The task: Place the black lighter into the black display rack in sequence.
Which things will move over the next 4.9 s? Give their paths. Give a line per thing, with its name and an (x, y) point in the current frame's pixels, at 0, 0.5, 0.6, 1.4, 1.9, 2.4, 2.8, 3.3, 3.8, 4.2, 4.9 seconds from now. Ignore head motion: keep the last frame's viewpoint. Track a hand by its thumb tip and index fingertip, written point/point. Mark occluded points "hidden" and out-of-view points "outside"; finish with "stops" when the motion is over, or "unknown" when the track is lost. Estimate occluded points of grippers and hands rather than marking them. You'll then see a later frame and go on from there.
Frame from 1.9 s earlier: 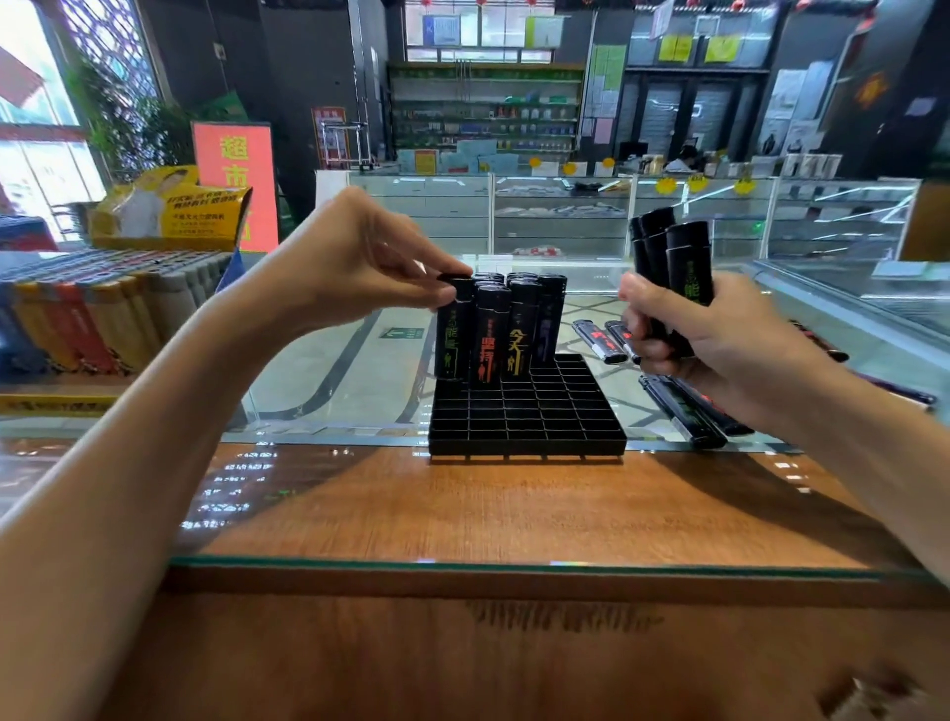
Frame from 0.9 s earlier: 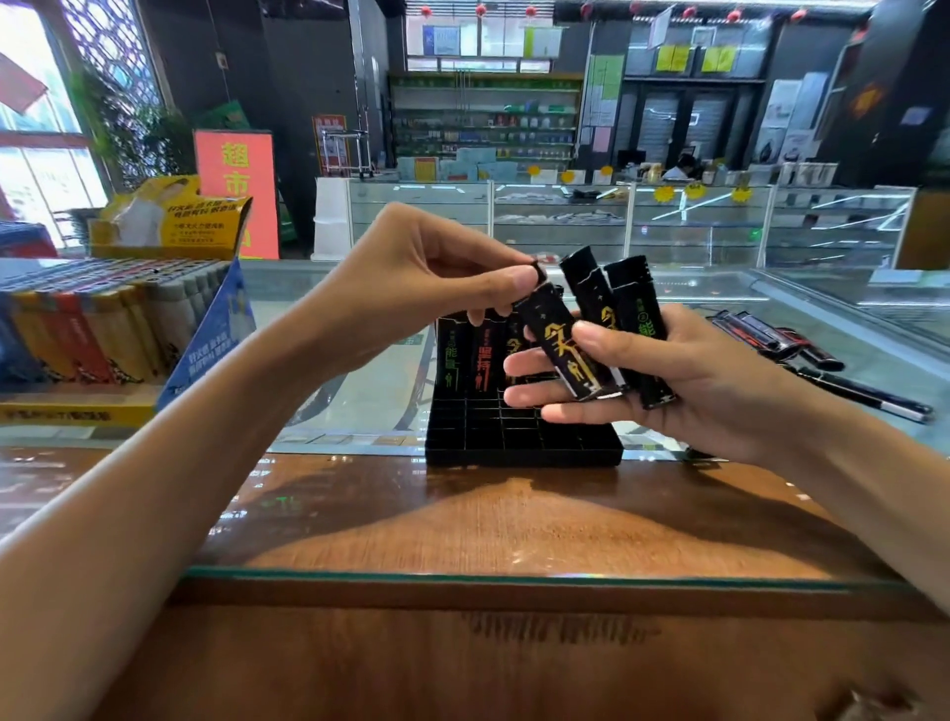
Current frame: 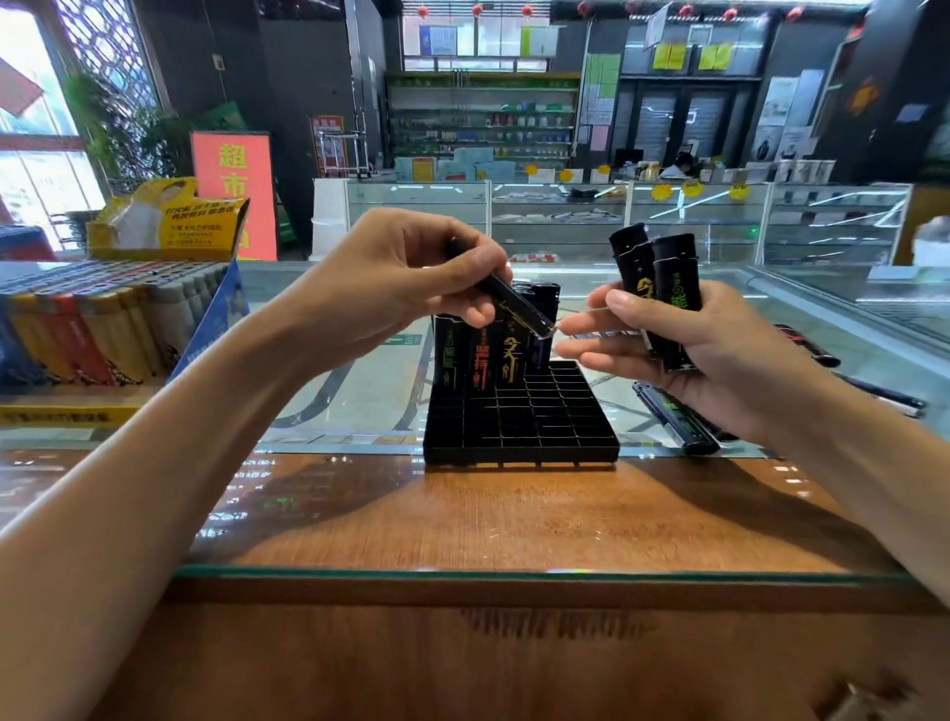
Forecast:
black lighter with yellow print: (505, 293) (507, 269) (507, 270) (525, 307) (523, 338) (515, 346) (515, 352) (515, 352) (515, 352) (515, 352) hidden
black lighter with yellow print: (640, 282) (667, 273) (670, 272) (690, 262) (680, 267) (637, 294) (621, 296) (551, 324) (582, 336) (577, 342) (518, 344)
black lighter with green print: (678, 297) (702, 285) (703, 284) (718, 275) (711, 277) (675, 297) (665, 313) (643, 331) (650, 331) (639, 328) (655, 314)
left hand: (489, 266)/(507, 271) (486, 273)/(501, 254) (490, 270)/(512, 261) (520, 297)/(559, 253) (519, 303)/(536, 278) (514, 310)/(531, 282) (527, 288)/(541, 267) (532, 263)/(546, 221) (546, 277)/(576, 249) (547, 300)/(566, 256) (517, 308)/(529, 277)
right hand: (612, 298)/(586, 307) (632, 280)/(611, 292) (634, 279)/(612, 291) (642, 267)/(623, 276) (641, 273)/(622, 282) (614, 301)/(575, 299) (601, 310)/(554, 313) (590, 338)/(546, 343) (588, 337)/(539, 364) (586, 340)/(550, 360) (607, 294)/(616, 329)

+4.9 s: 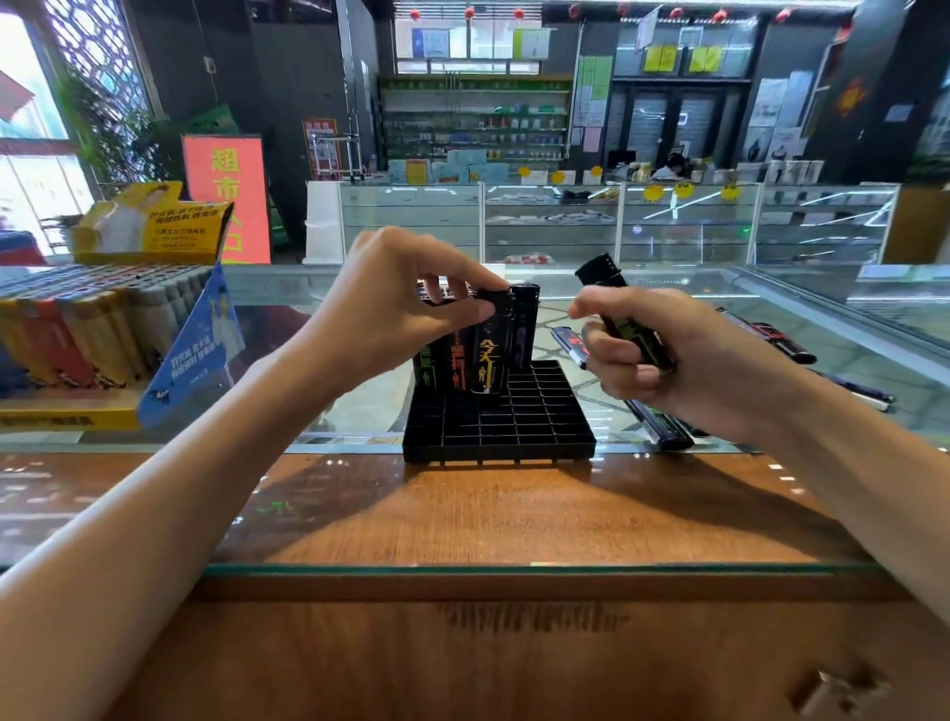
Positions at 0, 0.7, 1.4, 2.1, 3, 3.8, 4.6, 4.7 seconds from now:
black lighter with green print: (626, 314) (576, 332) (559, 338) (417, 344) (543, 369) (421, 343) stops
black lighter with green print: (659, 424) (659, 424) (659, 424) (659, 424) (659, 424) (659, 424) (641, 398) (636, 400)
left hand: (494, 309)/(506, 278) (484, 313)/(494, 282) (511, 293)/(513, 279) (438, 311)/(443, 293) (497, 304)/(523, 270) (435, 304)/(442, 272) stops
right hand: (580, 294)/(590, 328) (578, 322)/(543, 323) (555, 347)/(541, 328) (674, 334)/(654, 328) (547, 374)/(526, 384) (773, 363)/(755, 354) (634, 403)/(709, 424) (637, 401)/(709, 421)

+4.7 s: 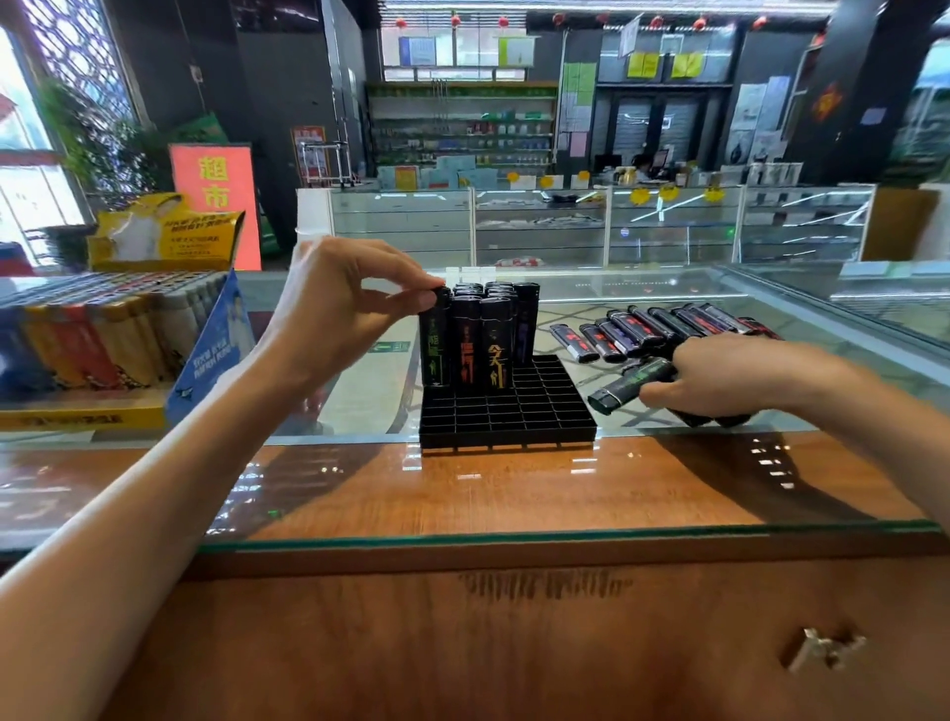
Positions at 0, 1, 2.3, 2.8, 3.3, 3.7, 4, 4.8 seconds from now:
black lighter with green print: (632, 385) (649, 397) stops
black lighter with red print: hidden hidden (577, 330) (576, 330) (574, 338) (566, 330) (573, 332) (473, 318)
black lighter with purple print: hidden hidden (636, 318) (649, 348) (643, 341) (648, 338) (655, 338) (685, 315)
left hand: (440, 299)/(446, 268) (440, 309)/(454, 282) (480, 265)/(490, 236) (546, 293)/(565, 261) (548, 298)/(558, 298) (546, 292)/(551, 296) (549, 320)/(559, 294) (475, 277)/(480, 252)
right hand: (632, 390)/(699, 406) (661, 407)/(726, 409) (576, 358)/(614, 354) (591, 327)/(550, 360) (571, 359)/(591, 373) (575, 356)/(568, 365) (582, 354)/(559, 353) (628, 304)/(601, 296)

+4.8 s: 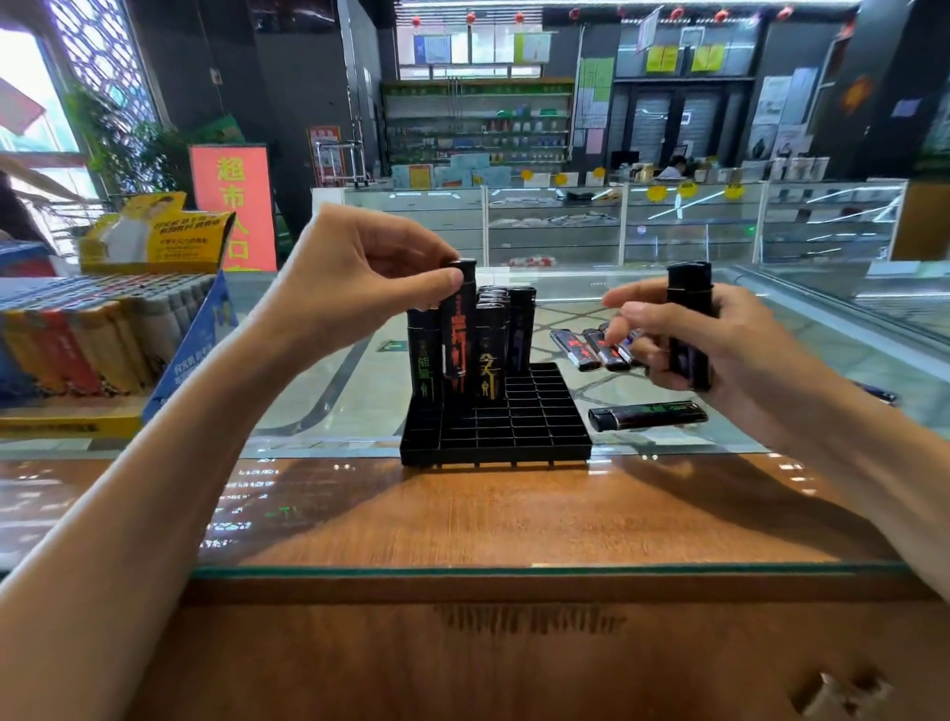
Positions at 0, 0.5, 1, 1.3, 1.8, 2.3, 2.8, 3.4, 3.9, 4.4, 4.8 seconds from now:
black lighter with green print: (647, 416) (647, 416) (647, 416) (647, 416) (647, 416) (647, 416) (647, 416) (647, 416) (612, 359) (504, 335) (513, 347)
black lighter with red print: (459, 327) (512, 332) (524, 335) (527, 343) (555, 305) (539, 319) (452, 354) (455, 359) (448, 365) stops
black lighter with purple print: (690, 326) (666, 341) (665, 345) (658, 350) (630, 343) (630, 345) (658, 345) (695, 371) (667, 352) (576, 333) (593, 341)
left hand: (462, 283)/(468, 256) (483, 287)/(505, 266) (496, 287)/(515, 265) (484, 299)/(518, 274) (516, 257)/(545, 220) (520, 278)/(527, 265) (463, 318)/(468, 287) (461, 324)/(467, 294) (477, 289)/(485, 264) (465, 282)/(485, 272) (478, 294)/(500, 283)
right hand: (626, 314)/(599, 304) (604, 338)/(571, 337) (600, 345)/(568, 341) (597, 353)/(567, 354) (575, 332)/(553, 363) (553, 352)/(563, 370) (593, 335)/(569, 352) (649, 387)/(627, 382) (616, 358)/(601, 388) (521, 318)/(490, 340) (531, 352)/(496, 352)

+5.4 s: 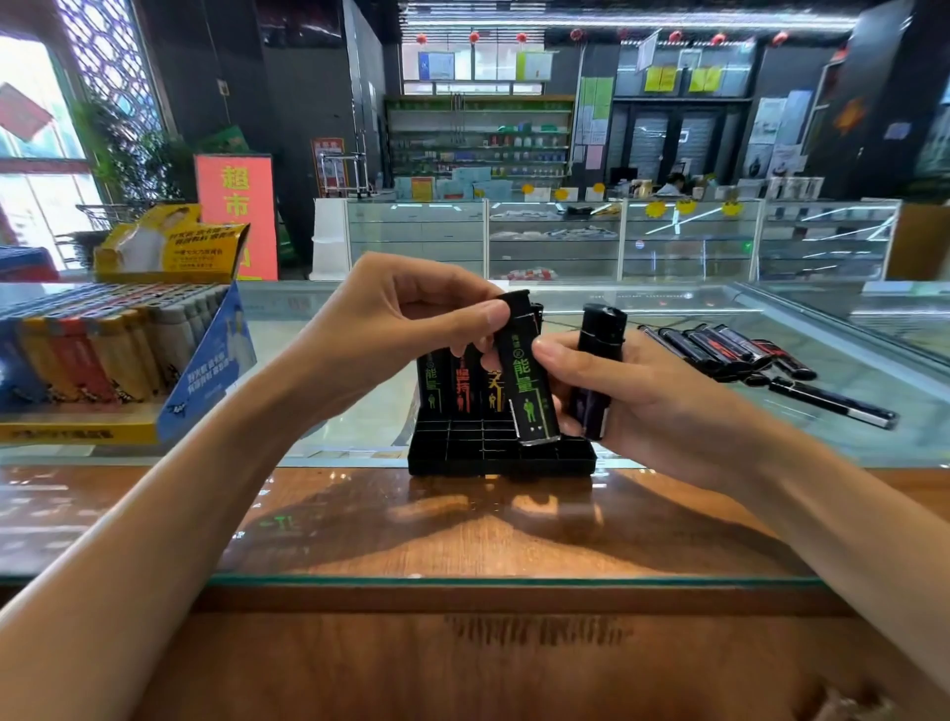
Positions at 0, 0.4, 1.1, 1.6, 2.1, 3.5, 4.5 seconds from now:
black lighter with green print: (524, 369) (540, 378) (472, 293) (430, 352) (433, 378) (437, 386) (437, 386)
black lighter with purple print: (595, 370) (591, 369) (694, 330) (705, 342) (652, 356) (554, 384) (533, 260)
left hand: (502, 319)/(518, 314) (509, 333)/(528, 319) (443, 250)/(449, 238) (418, 312)/(421, 286) (440, 348)/(441, 323) (528, 338)/(549, 327) (515, 214)/(523, 187)
right hand: (535, 348)/(500, 374) (519, 382)/(515, 393) (640, 304)/(610, 315) (650, 342)/(622, 324) (635, 348)/(573, 339) (563, 385)/(528, 390) (689, 370)/(660, 369)

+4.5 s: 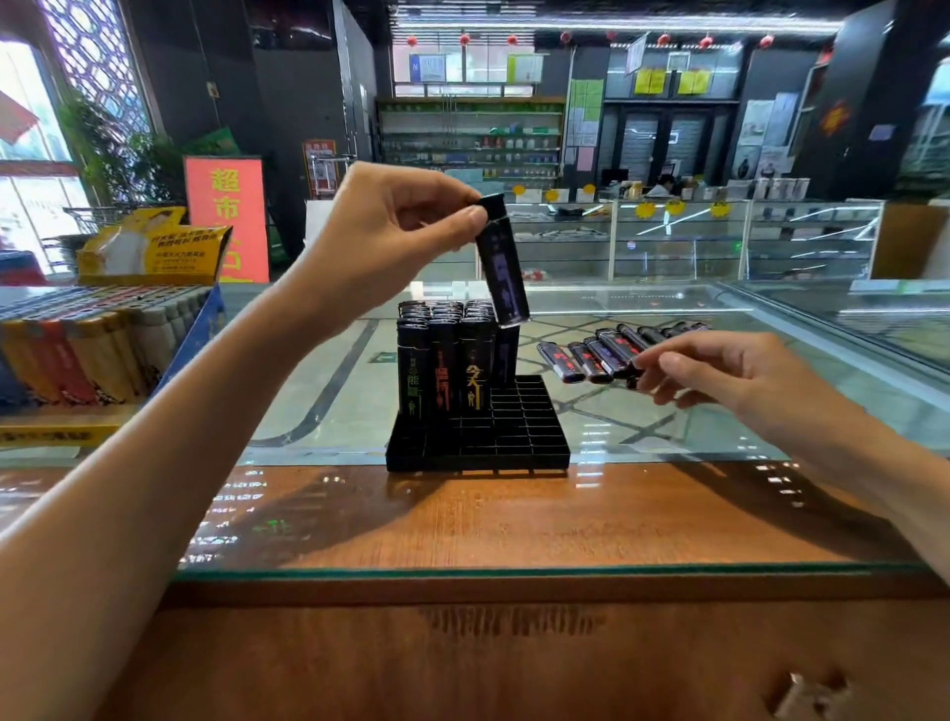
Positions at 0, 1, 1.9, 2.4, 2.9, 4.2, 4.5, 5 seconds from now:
black lighter with purple print: (502, 260) (514, 342) (515, 347) (512, 356) (529, 350) (529, 350) (529, 350) hidden
bunch of black lighters: (583, 360) (583, 360) (583, 360) (583, 360) (583, 360) (659, 363) (668, 345) (445, 400)
black lighter with green print: hidden hidden hidden hidden hidden hidden (698, 386) (499, 440)
left hand: (486, 216)/(494, 189) (514, 295)/(510, 287) (513, 302)/(517, 286) (524, 303)/(528, 294) (594, 269)/(580, 270) (678, 378)/(672, 357) (736, 377)/(720, 363) (519, 426)/(545, 421)
right hand: (660, 367)/(633, 366) (686, 424)/(664, 414) (685, 428)/(667, 417) (686, 429)/(668, 419) (769, 462)/(742, 444) (831, 483)/(789, 457) (812, 480)/(786, 457) (509, 427)/(511, 401)

